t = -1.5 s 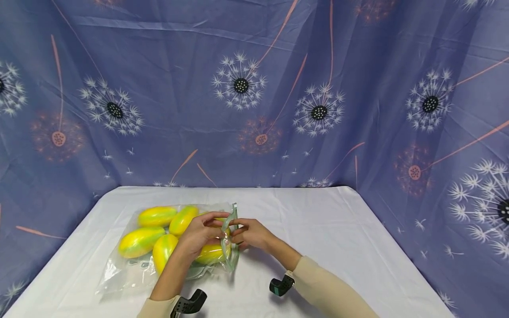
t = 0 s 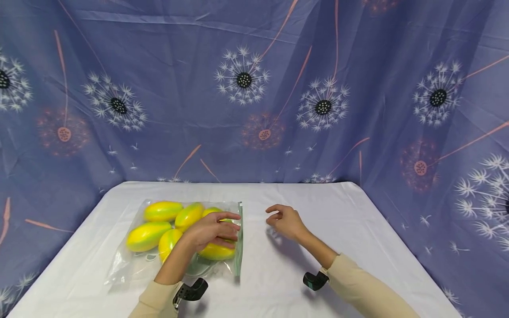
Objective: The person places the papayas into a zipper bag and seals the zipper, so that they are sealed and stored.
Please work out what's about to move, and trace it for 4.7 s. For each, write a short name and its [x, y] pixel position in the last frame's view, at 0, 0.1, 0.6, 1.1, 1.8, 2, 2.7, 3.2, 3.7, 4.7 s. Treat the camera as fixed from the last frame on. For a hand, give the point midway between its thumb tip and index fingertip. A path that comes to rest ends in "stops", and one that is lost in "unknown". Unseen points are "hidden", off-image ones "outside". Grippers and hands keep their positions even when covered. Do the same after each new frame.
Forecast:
left hand: [237, 225] [238, 225] [236, 206] [239, 196] [239, 201] [238, 200] stops
right hand: [266, 219] [266, 219] [269, 216] [270, 215] [266, 213] [261, 211] [242, 203] stops

